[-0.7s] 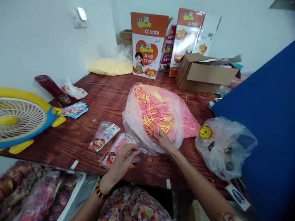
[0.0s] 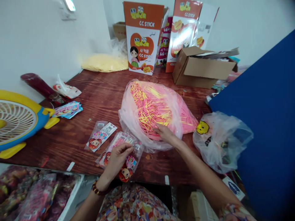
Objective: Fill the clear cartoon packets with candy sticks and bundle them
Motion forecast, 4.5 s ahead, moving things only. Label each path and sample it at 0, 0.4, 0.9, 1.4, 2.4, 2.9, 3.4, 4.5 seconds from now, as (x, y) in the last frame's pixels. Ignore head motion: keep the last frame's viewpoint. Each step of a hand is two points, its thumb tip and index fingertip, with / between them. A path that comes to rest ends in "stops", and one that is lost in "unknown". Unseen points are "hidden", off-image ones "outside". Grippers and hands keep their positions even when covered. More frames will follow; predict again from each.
clear cartoon packet: (130, 163) (132, 162) (130, 164) (134, 163) (134, 151) (131, 140) (110, 151) (116, 146)
bunch of pink and yellow candy sticks: hidden hidden hidden (156, 127) (149, 125) (141, 130) (122, 144) (120, 147)
left hand: (133, 148)/(133, 151) (133, 148)/(134, 151) (133, 150)/(134, 151) (137, 147)/(137, 150) (140, 135)/(142, 138) (137, 131)/(139, 131) (115, 133)/(117, 136) (107, 130)/(104, 129)
right hand: (153, 129)/(154, 131) (149, 138)/(149, 138) (151, 136)/(152, 136) (154, 129)/(155, 129) (144, 128)/(140, 124) (146, 129)/(143, 127) (127, 133)/(128, 137) (161, 129)/(159, 129)

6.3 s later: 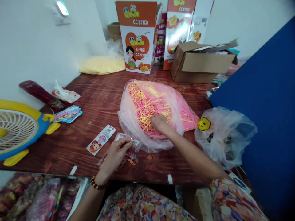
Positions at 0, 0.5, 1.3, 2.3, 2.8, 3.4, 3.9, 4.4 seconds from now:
clear cartoon packet: (131, 153) (130, 156) (135, 158) stops
bunch of pink and yellow candy sticks: hidden hidden (159, 120) (158, 128) (162, 126) (161, 129) stops
left hand: (133, 143)/(133, 147) (131, 146)/(132, 149) (136, 147)/(136, 151) stops
right hand: (153, 121)/(152, 120) (152, 123)/(152, 119) (156, 123)/(156, 121) (156, 129)/(155, 129) (159, 128)/(158, 127) (157, 129)/(157, 128) (159, 122)/(160, 123) (155, 131)/(156, 131)

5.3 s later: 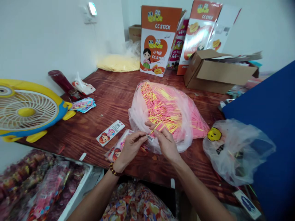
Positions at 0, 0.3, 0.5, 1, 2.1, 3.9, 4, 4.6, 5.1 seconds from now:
clear cartoon packet: (145, 144) (145, 142) (146, 141) (137, 130) (135, 132) (123, 143) (122, 146) stops
bunch of pink and yellow candy sticks: (158, 128) (153, 127) (152, 125) (144, 120) (138, 126) (125, 140) (124, 140) (126, 143) (126, 143)
left hand: (147, 137)/(148, 139) (149, 133)/(150, 133) (151, 131)/(152, 130) (144, 121)/(147, 120) (140, 128)/(140, 130) (112, 128)/(112, 126) (113, 126)/(111, 126) (110, 124)/(109, 126) (108, 122)/(108, 123)
right hand: (155, 130)/(151, 128) (155, 127)/(148, 122) (158, 122)/(150, 119) (150, 111)/(143, 112) (143, 124)/(144, 124) (104, 161)/(101, 161) (117, 152)/(113, 151) (143, 145)/(140, 146) (142, 147)/(139, 147)

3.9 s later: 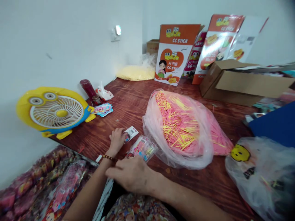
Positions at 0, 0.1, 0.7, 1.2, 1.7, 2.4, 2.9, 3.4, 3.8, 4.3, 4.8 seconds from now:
clear cartoon packet: hidden hidden hidden (122, 136) (120, 135) (157, 161) (158, 169) (159, 174) (161, 175) (161, 179) (159, 180)
left hand: (127, 133)/(127, 131) (128, 132)/(126, 131) (125, 129)/(124, 131) (123, 127)/(123, 128) (121, 125)/(122, 125) (165, 148)/(162, 151) (169, 155)/(166, 160) (168, 159)/(167, 166) (169, 160)/(167, 166) (168, 163)/(168, 168) (167, 165)/(166, 170)
right hand: (122, 166)/(118, 165) (133, 159)/(130, 157) (158, 156)/(155, 155) (157, 157)/(153, 157) (166, 155)/(162, 156) (182, 138)/(183, 143) (174, 147)/(179, 154) (196, 130)/(192, 130) (192, 127)/(190, 127) (191, 128)/(189, 129) (190, 124)/(188, 127)

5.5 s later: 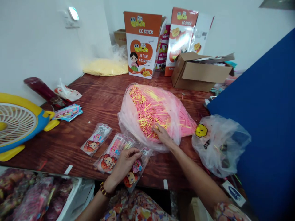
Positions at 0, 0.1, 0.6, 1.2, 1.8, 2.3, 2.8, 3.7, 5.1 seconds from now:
clear cartoon packet: (136, 169) (136, 169) (135, 164) (135, 157) (138, 154) (141, 149) (143, 147) (146, 143) (132, 141)
bunch of yellow candy sticks: (157, 126) (157, 127) (161, 125) (156, 128) (159, 128) (162, 127) (168, 119) (160, 124) (135, 131)
left hand: (141, 153)/(141, 158) (141, 152)/(141, 157) (141, 147)/(140, 151) (143, 140)/(143, 146) (147, 140)/(146, 149) (148, 137)/(147, 143) (151, 134)/(150, 142) (152, 131)/(153, 135) (140, 134)/(139, 133)
right hand: (154, 129)/(153, 129) (155, 129)/(153, 128) (159, 122)/(158, 121) (158, 124)/(158, 122) (160, 123)/(160, 122) (161, 124)/(160, 123) (167, 113)/(165, 112) (158, 124)/(155, 121) (142, 124)/(144, 126)

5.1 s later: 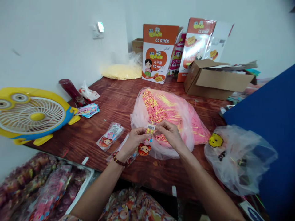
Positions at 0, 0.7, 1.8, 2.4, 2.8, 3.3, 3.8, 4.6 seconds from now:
clear cartoon packet: (147, 141) (144, 143) (144, 145) (142, 143) (115, 143) (127, 151) (124, 151) (124, 151)
bunch of yellow candy sticks: (150, 131) (147, 136) (148, 138) (145, 137) (117, 137) (130, 147) (127, 147) (127, 147)
single yellow candy stick: hidden hidden (151, 132) (161, 119) (161, 130) (143, 143) (162, 137) hidden
left hand: (153, 135)/(151, 135) (148, 138)/(148, 139) (148, 140)/(150, 141) (146, 140)/(147, 139) (121, 138)/(120, 138) (124, 143)/(123, 135) (112, 128)/(110, 128) (116, 123)/(113, 125)
right hand: (156, 126)/(157, 129) (153, 126)/(152, 128) (153, 128)/(152, 133) (168, 111)/(169, 112) (158, 127)/(161, 131) (143, 143)/(143, 146) (161, 138)/(161, 141) (171, 130)/(170, 133)

